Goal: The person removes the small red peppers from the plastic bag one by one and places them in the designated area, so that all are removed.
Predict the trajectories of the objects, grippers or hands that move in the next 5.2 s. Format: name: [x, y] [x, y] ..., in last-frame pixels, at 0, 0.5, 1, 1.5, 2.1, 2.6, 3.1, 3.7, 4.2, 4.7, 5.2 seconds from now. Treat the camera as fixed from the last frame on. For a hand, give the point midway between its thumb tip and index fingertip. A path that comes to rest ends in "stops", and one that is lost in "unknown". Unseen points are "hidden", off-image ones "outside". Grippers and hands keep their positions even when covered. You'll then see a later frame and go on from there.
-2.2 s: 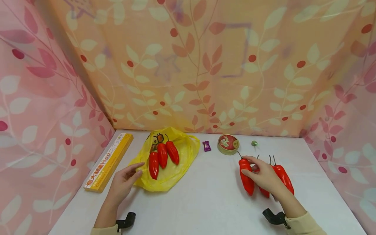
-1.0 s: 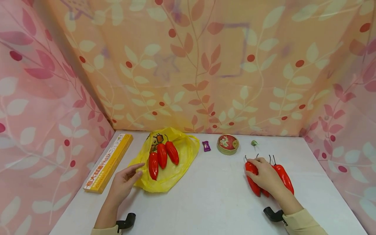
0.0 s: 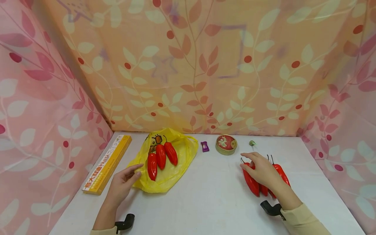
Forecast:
small red pepper: [171, 153] [171, 153] [171, 153] [171, 153] [170, 152] [172, 155] [181, 169] [197, 172] [217, 175] [237, 174] [240, 176]
right hand: [241, 161] [220, 154] [195, 151] [176, 149] [165, 150] [169, 153] [176, 161] [193, 162] [213, 166] [233, 164] [235, 167]

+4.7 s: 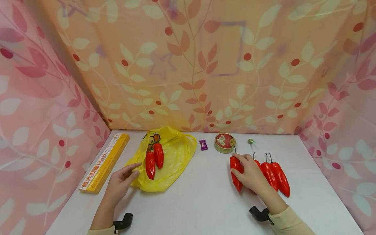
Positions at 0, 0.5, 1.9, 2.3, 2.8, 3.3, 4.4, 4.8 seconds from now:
right hand: [232, 163] [234, 165] [205, 150] [188, 147] [164, 144] [154, 148] stops

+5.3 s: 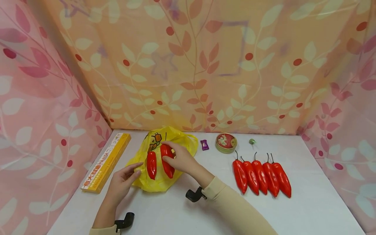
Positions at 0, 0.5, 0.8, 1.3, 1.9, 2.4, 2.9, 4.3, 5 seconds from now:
small red pepper: [167, 161] [177, 165] [189, 165] [206, 171] [225, 176] [229, 176] [230, 177] [229, 174] [229, 174]
right hand: [160, 151] [170, 154] [182, 154] [200, 161] [220, 166] [225, 166] [226, 167] [185, 153] [154, 152]

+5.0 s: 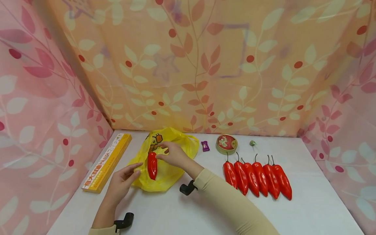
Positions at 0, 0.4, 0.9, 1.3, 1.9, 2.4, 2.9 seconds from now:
small red pepper: [152, 166] [152, 166] [154, 166] [159, 165] [172, 167] [188, 167] [212, 174]
right hand: [155, 152] [149, 155] [150, 157] [153, 156] [166, 156] [182, 157] [205, 162]

